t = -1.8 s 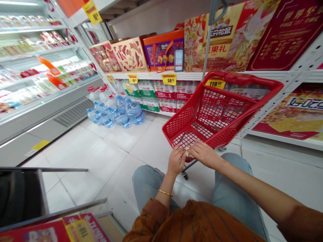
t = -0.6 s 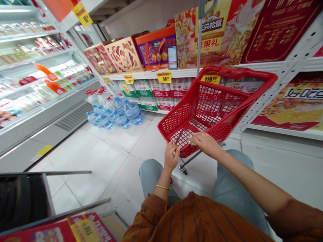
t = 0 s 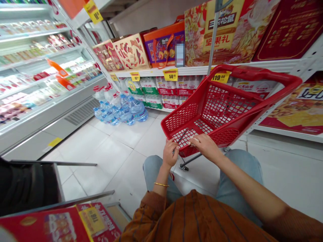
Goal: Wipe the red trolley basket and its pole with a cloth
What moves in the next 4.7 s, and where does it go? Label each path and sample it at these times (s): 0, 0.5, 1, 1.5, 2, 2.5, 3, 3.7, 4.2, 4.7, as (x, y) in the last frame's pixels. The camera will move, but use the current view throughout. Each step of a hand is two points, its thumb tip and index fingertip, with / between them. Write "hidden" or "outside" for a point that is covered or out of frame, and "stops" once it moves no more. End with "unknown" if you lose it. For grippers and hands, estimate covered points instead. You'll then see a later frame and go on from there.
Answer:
small white cloth: (190, 143) (182, 142) (190, 142) (186, 140) (193, 139) (190, 140) (188, 143) (195, 138) (188, 142) (195, 140)
left hand: (178, 147)/(181, 148) (182, 149)/(184, 145) (180, 149)/(182, 147) (181, 149)/(183, 141) (181, 149)/(185, 143) (181, 149)/(185, 143) (181, 150)/(186, 144) (181, 149)/(185, 144) (180, 149)/(184, 145) (176, 149)/(181, 144)
right hand: (193, 144)/(190, 141) (187, 147)/(182, 143) (193, 144)/(189, 142) (192, 144)/(186, 140) (196, 142)/(190, 140) (192, 144)/(187, 141) (193, 144)/(186, 142) (195, 142)/(192, 140) (190, 144)/(187, 143) (194, 142)/(193, 140)

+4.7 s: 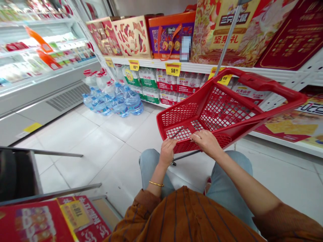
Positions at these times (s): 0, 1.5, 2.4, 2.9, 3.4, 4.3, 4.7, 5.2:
red shopping trolley with pole: (212, 112) (210, 114) (209, 114) (208, 114) (209, 114) (205, 117) stops
small white cloth: (193, 138) (202, 137) (195, 139) (193, 138) (203, 137) (199, 134) (200, 134) (215, 130)
left hand: (174, 145)/(179, 141) (188, 149)/(187, 139) (190, 152)/(188, 139) (191, 152)/(188, 140) (188, 151)/(186, 140) (189, 146)/(184, 134) (194, 148)/(192, 136) (195, 148)/(193, 136)
right hand: (192, 140)/(191, 137) (202, 139)/(198, 136) (197, 141)/(192, 139) (194, 144)/(189, 140) (201, 139)/(197, 137) (197, 138)/(195, 135) (202, 140)/(196, 136) (215, 137)/(208, 131)

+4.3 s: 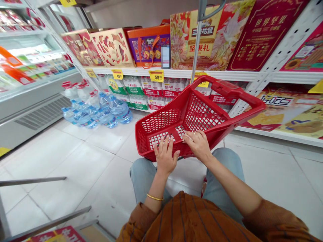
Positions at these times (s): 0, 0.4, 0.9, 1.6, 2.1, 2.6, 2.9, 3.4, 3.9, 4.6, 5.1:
red shopping trolley with pole: (189, 119) (189, 118) (188, 117) (185, 118) (185, 118) (184, 118) (184, 119) stops
small white cloth: (186, 136) (187, 136) (201, 130) (189, 136) (200, 130) (188, 135) (195, 132) (207, 126) (204, 128) (217, 122) (199, 130)
left hand: (178, 150)/(172, 138) (184, 150)/(181, 139) (185, 150)/(181, 138) (183, 150)/(180, 139) (182, 149)/(180, 139) (180, 149)/(179, 139) (180, 149)/(178, 139) (184, 146)/(180, 137) (200, 143)/(197, 131) stops
right hand: (186, 140)/(183, 137) (190, 142)/(184, 138) (201, 137)/(194, 133) (191, 140)/(185, 136) (197, 138)/(192, 132) (188, 142)/(181, 139) (195, 139)/(189, 135) (204, 134)/(199, 129) (205, 134)/(200, 129) (219, 131)/(212, 127) (201, 135)/(195, 132)

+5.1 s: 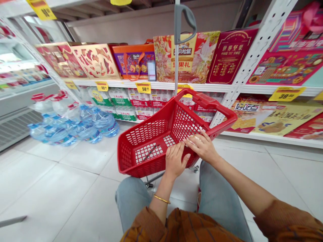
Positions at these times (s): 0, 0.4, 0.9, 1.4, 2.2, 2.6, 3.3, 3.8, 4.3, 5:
red shopping trolley with pole: (171, 130) (170, 130) (170, 129) (169, 130) (168, 131) (169, 131) (169, 131) (168, 131) (166, 132) (162, 132)
small white cloth: (188, 140) (197, 136) (201, 131) (195, 137) (203, 134) (196, 133) (190, 138) (206, 131) (201, 134) (201, 141)
left hand: (188, 154)/(185, 142) (188, 154)/(185, 142) (187, 154)/(184, 142) (186, 154)/(183, 142) (183, 154)/(181, 143) (183, 154)/(181, 143) (181, 152)/(180, 143) (175, 151)/(175, 144) (175, 147)/(174, 140) (193, 144)/(193, 134)
right hand: (191, 145)/(184, 142) (198, 141)/(191, 139) (200, 141)/(194, 137) (196, 142)/(189, 139) (202, 133)/(201, 130) (196, 138)/(194, 133) (192, 143)/(185, 140) (207, 137)/(200, 133) (202, 139)/(195, 133) (199, 148)/(191, 144)

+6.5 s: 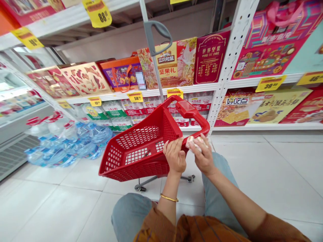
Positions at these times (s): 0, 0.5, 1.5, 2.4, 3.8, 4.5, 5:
small white cloth: (193, 143) (197, 142) (192, 139) (203, 132) (202, 153) (203, 148) (202, 142)
left hand: (182, 151)/(184, 138) (184, 152)/(184, 139) (186, 148)/(184, 142) (181, 151)/(181, 145) (198, 164)/(194, 146) (198, 163)/(198, 148) (195, 156)/(198, 149)
right hand: (195, 149)/(190, 144) (197, 145)/(189, 144) (192, 145)/(184, 142) (201, 137)/(198, 134) (205, 161)/(198, 151) (199, 153)/(196, 148) (201, 142)/(197, 141)

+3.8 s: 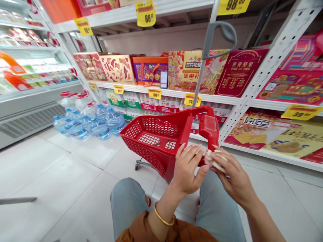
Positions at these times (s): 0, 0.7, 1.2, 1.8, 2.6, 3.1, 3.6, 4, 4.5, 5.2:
small white cloth: (212, 159) (215, 155) (214, 149) (200, 155) (207, 147) (200, 155) (203, 152) (202, 141) (191, 148) (188, 152)
left hand: (207, 167)/(206, 151) (207, 167)/(209, 154) (205, 160)/(209, 154) (197, 160)/(201, 157) (191, 159)/(196, 159) (190, 161)/(195, 161) (191, 161)/(196, 161) (186, 161)/(191, 161) (171, 160)/(177, 162) (183, 162)/(185, 155)
right hand: (214, 167)/(210, 156) (209, 159)/(207, 153) (212, 149)/(209, 147) (199, 161)/(195, 154) (204, 146)/(200, 145) (198, 160)/(193, 155) (199, 153)/(196, 153) (199, 145)/(196, 146) (191, 152)/(187, 150) (186, 157)/(182, 151)

